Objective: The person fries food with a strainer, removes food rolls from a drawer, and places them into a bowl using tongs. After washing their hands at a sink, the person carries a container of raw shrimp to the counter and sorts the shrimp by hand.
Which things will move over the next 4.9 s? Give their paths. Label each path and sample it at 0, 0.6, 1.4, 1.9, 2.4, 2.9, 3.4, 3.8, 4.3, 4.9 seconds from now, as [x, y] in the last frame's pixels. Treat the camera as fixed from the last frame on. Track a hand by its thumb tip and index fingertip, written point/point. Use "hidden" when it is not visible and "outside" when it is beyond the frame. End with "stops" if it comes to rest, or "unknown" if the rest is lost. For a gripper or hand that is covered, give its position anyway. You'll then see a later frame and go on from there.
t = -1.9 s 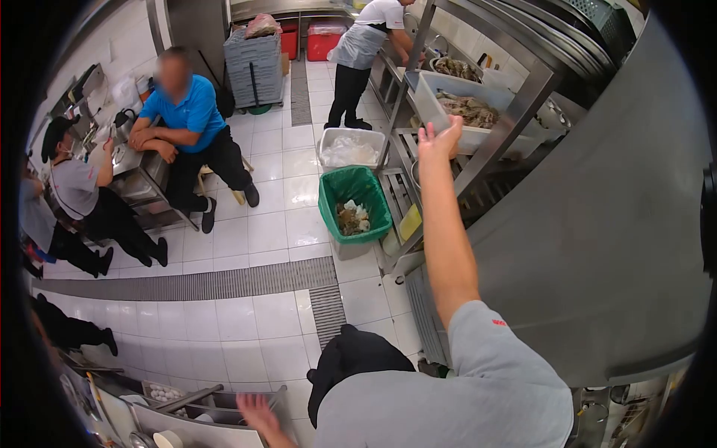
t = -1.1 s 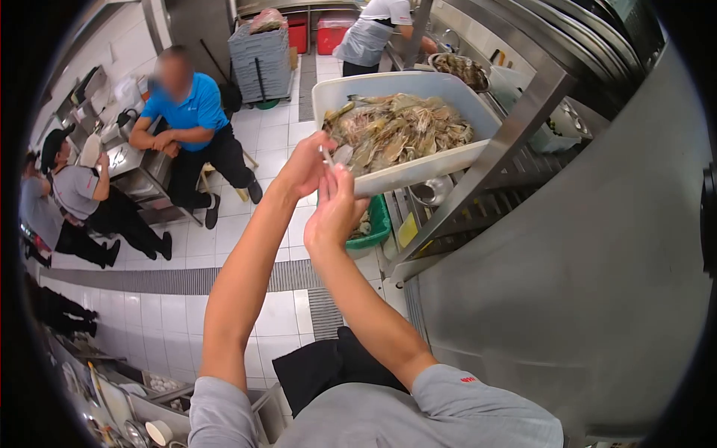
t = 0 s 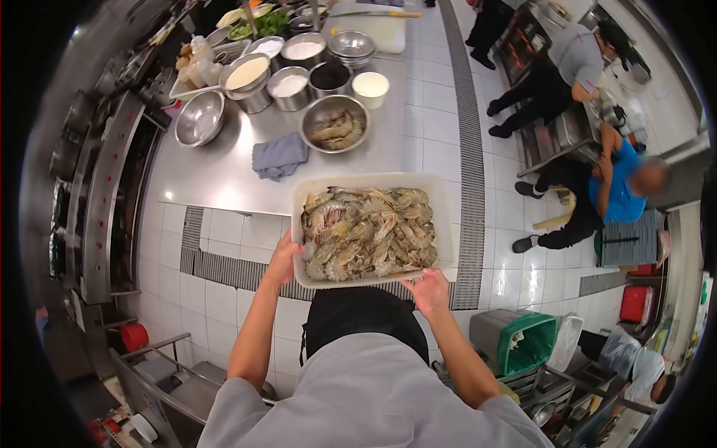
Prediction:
small bunch of raw shrimp: [335, 123] [335, 123] [355, 125] [376, 101] [367, 108] [367, 137] stops
left hand: [300, 248]/[305, 220] [293, 234]/[292, 220] [289, 235]/[288, 226] [291, 235]/[289, 224] [292, 233]/[290, 227] [291, 226]/[288, 215] [290, 235]/[277, 223] [278, 233]/[270, 220] [307, 251]/[305, 240] [330, 260]/[322, 248]
right hand: [430, 270]/[424, 263] [401, 162]/[377, 141] [385, 147]/[355, 134] [401, 105]/[379, 99] [382, 111]/[368, 96] [422, 185]/[413, 178] [429, 195]/[428, 188] [402, 193]/[394, 180] [424, 215]/[423, 203] [433, 238]/[431, 234]

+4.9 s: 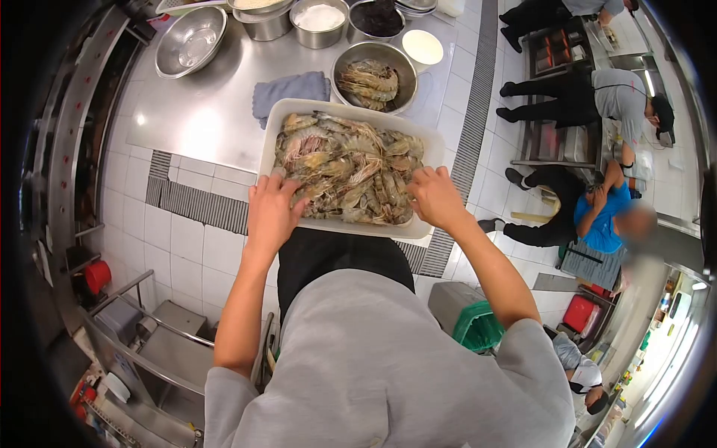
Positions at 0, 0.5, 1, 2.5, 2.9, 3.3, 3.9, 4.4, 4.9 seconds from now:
raw shrimp: hidden [372, 184] [398, 132] [372, 79] stops
pale raw shrimp: hidden hidden hidden hidden [319, 137] [313, 143] [343, 134] [362, 163] [386, 173]
left hand: [303, 198]/[297, 183] [362, 196]/[361, 172] [399, 134]/[391, 117] [305, 141]/[292, 121] [306, 151]/[293, 132] [315, 165]/[307, 150] [318, 166]/[318, 158] [352, 169]/[346, 159] [381, 181]/[377, 161]
right hand: [417, 196]/[416, 192] [416, 196]/[419, 192] [437, 132]/[435, 120] [423, 187]/[417, 167] [391, 165]/[388, 148] [321, 125]/[315, 118] [353, 115]/[359, 130] [374, 172]/[373, 181] [400, 173]/[395, 160]

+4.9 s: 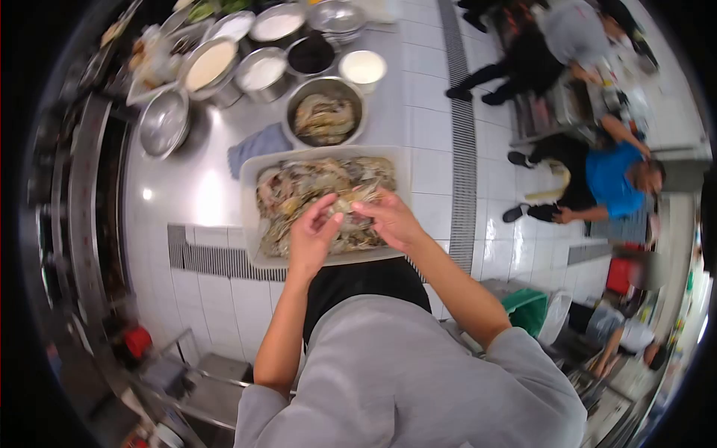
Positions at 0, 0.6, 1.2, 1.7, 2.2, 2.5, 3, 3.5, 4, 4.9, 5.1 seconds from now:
pale raw shrimp: [351, 203] [441, 277] [511, 330] [524, 309] [525, 309] [520, 279] [503, 263] [517, 267] [509, 267] [499, 268] [488, 273]
left hand: [341, 214]/[336, 195] [451, 289]/[456, 275] [517, 343]/[519, 336] [532, 317]/[535, 310] [533, 308]/[533, 302] [524, 283]/[526, 274] [508, 261]/[508, 255] [527, 261]/[521, 260] [515, 256]/[515, 263] [495, 267]/[495, 271] [491, 272]/[492, 274]
right hand: [357, 202]/[353, 190] [455, 300]/[458, 281] [512, 340]/[511, 338] [526, 345]/[526, 342] [525, 313]/[523, 305] [519, 283]/[514, 275] [507, 267]/[500, 259] [515, 269]/[511, 267] [509, 266]/[504, 266] [504, 264]/[498, 265] [523, 307]/[523, 301]

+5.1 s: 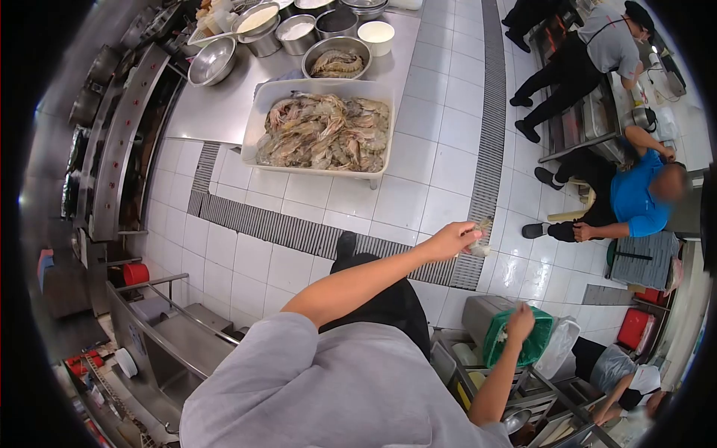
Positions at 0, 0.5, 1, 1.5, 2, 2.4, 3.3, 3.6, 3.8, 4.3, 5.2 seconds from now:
pale raw shrimp: [479, 239] [503, 250] [474, 228] [493, 251] [496, 270] [488, 291] [466, 152] [439, 77] [437, 16] outside hidden
left hand: [480, 230]/[482, 237] [497, 247]/[500, 249] [469, 233]/[469, 214] [477, 255]/[487, 238] [481, 280]/[480, 279] [483, 292]/[483, 284] [462, 159]/[464, 114] [389, 100]/[381, 77] [324, 101]/[321, 92] [278, 117]/[273, 126] [320, 165]/[304, 177]
right hand: [520, 307]/[521, 301] [496, 258]/[492, 250] [479, 226]/[476, 224] [489, 248]/[484, 246] [493, 268]/[488, 270] [523, 325]/[517, 325] [467, 153]/[464, 144] [448, 76]/[446, 70] [445, 11]/[444, 10] outside [356, 62]/[353, 55]

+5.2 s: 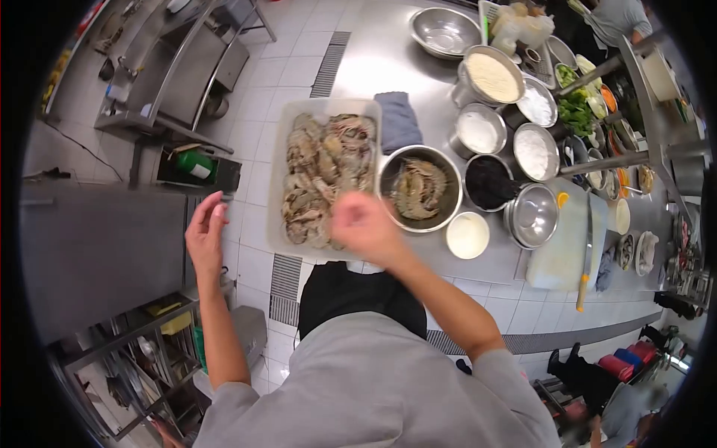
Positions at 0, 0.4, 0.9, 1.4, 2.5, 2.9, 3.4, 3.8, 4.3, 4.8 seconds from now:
raw shrimp: hidden hidden hidden hidden [325, 179] [333, 181] [310, 135] [301, 133] stops
raw shrimp: hidden hidden hidden hidden hidden hidden hidden [355, 162] [348, 165] [430, 168]
left hand: [218, 205]/[218, 191] [194, 218]/[197, 209] [243, 148]/[247, 139] [259, 154]/[263, 145] [262, 165]/[265, 156] [263, 169]/[266, 159] [266, 168]/[270, 159] stops
right hand: [332, 226]/[340, 222] [280, 197]/[281, 182] [331, 116]/[335, 107] [301, 126]/[313, 116] [351, 181]/[339, 172] [359, 190]/[357, 188] [330, 131]/[336, 121] [342, 169]/[351, 155] [346, 169]/[355, 161] [435, 172]/[436, 169]

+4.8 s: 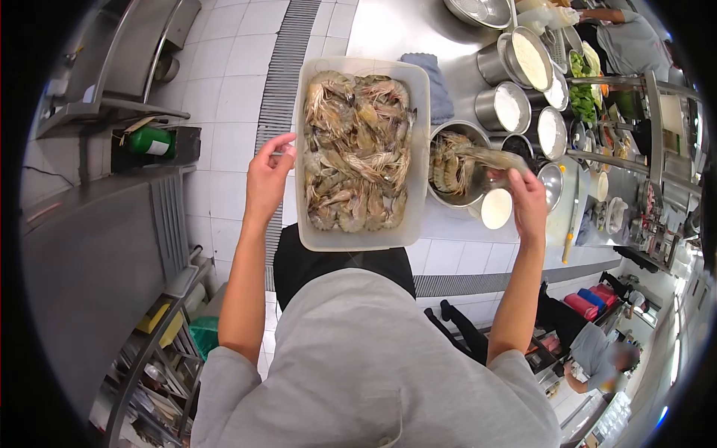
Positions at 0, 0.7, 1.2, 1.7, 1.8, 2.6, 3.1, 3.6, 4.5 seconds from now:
raw shrimp: [493, 158] [460, 158] [460, 158] [460, 158] [460, 158] hidden hidden hidden hidden
raw shrimp: [394, 211] [388, 209] [396, 215] [392, 192] [394, 191] [458, 161] [458, 161] [458, 161] hidden
raw shrimp: hidden hidden hidden hidden hidden [377, 206] [359, 205] [432, 192] [460, 155]
left hand: [293, 148]/[294, 134] [301, 167]/[294, 146] [302, 167]/[294, 147] [382, 214]/[380, 174] [389, 203]/[389, 175] [279, 162]/[276, 148] [292, 196]/[291, 181] [295, 180]/[294, 167] [298, 179]/[293, 166]
right hand: [509, 170]/[501, 162] [392, 223]/[398, 219] [413, 234]/[412, 222] [407, 192]/[392, 191] [413, 191]/[393, 188] [376, 225]/[390, 215] [355, 215]/[374, 210] [436, 205]/[441, 189] [417, 173]/[426, 155]

